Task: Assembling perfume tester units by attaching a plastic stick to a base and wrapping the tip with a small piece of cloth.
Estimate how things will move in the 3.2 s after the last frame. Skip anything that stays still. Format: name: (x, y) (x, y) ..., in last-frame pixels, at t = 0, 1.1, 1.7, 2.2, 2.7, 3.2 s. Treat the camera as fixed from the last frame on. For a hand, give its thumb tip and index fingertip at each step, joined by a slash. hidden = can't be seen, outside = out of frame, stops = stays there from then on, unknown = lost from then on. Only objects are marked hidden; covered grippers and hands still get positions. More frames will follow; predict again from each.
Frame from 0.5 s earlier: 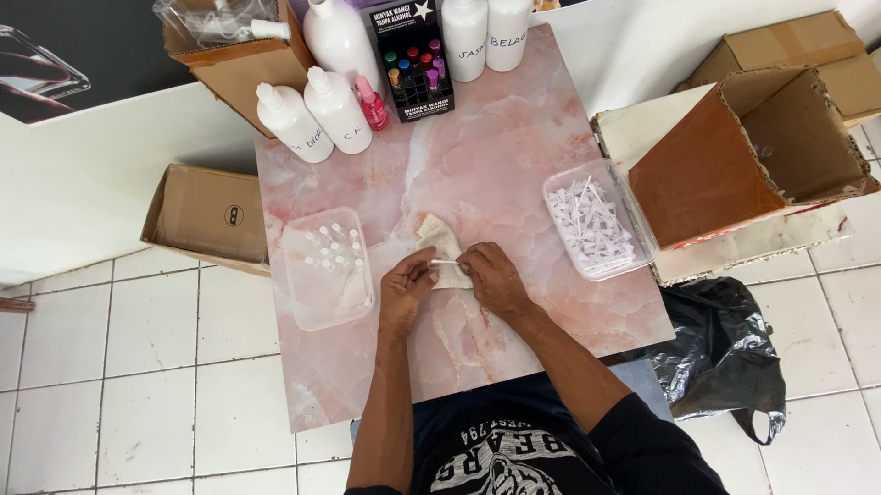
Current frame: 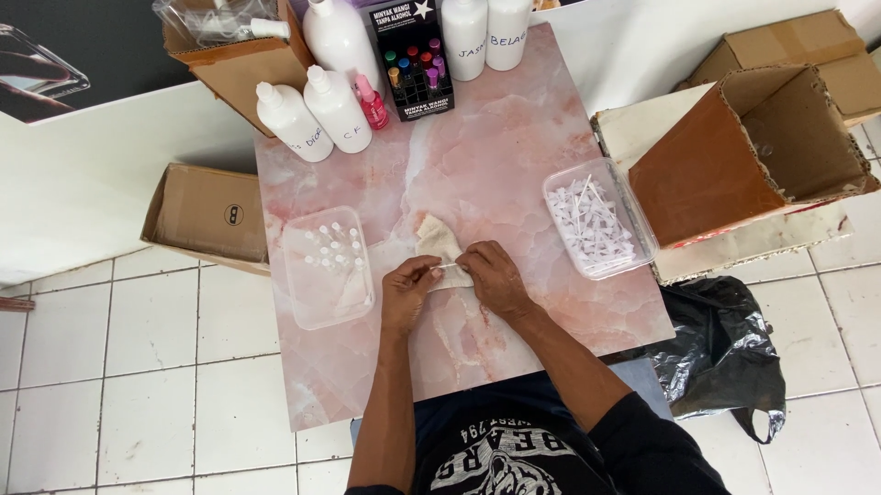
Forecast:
left hand: (441, 270)/(437, 259) (443, 277)/(435, 258) (432, 260)/(440, 262) (439, 276)/(429, 259) (417, 254)/(430, 252) (437, 273)/(432, 259)

